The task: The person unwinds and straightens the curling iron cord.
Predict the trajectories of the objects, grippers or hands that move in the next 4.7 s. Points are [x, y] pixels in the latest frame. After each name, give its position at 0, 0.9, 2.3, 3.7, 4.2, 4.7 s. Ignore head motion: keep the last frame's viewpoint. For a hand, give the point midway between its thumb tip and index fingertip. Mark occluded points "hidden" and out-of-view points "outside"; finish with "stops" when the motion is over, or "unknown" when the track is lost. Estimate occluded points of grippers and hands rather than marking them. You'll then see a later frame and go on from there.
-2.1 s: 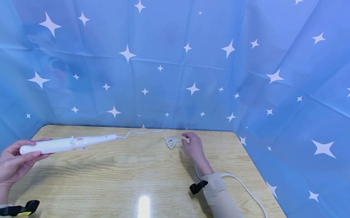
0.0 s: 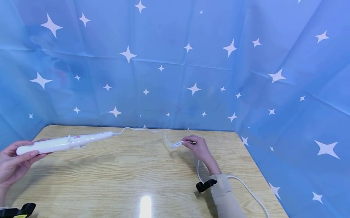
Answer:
white curling iron: [65, 143] [52, 142] [51, 144] hidden hidden [39, 140]
white power cord: [178, 144] [188, 132] [177, 146] [181, 140] [186, 132] [189, 130]
left hand: [38, 147] [24, 146] [23, 149] unknown
right hand: [186, 142] [208, 136] [192, 139] [191, 140] [199, 135] [209, 134]

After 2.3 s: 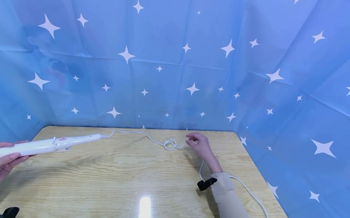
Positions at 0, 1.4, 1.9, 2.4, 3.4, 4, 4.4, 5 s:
white curling iron: [50, 145] hidden hidden [37, 141] [57, 149] [59, 146] [60, 147] hidden
white power cord: [176, 146] [180, 140] [185, 132] [188, 130] [186, 138] [187, 138] [187, 138] hidden
right hand: [190, 139] [190, 140] [197, 135] [208, 134] [204, 140] [205, 142] [206, 143] unknown

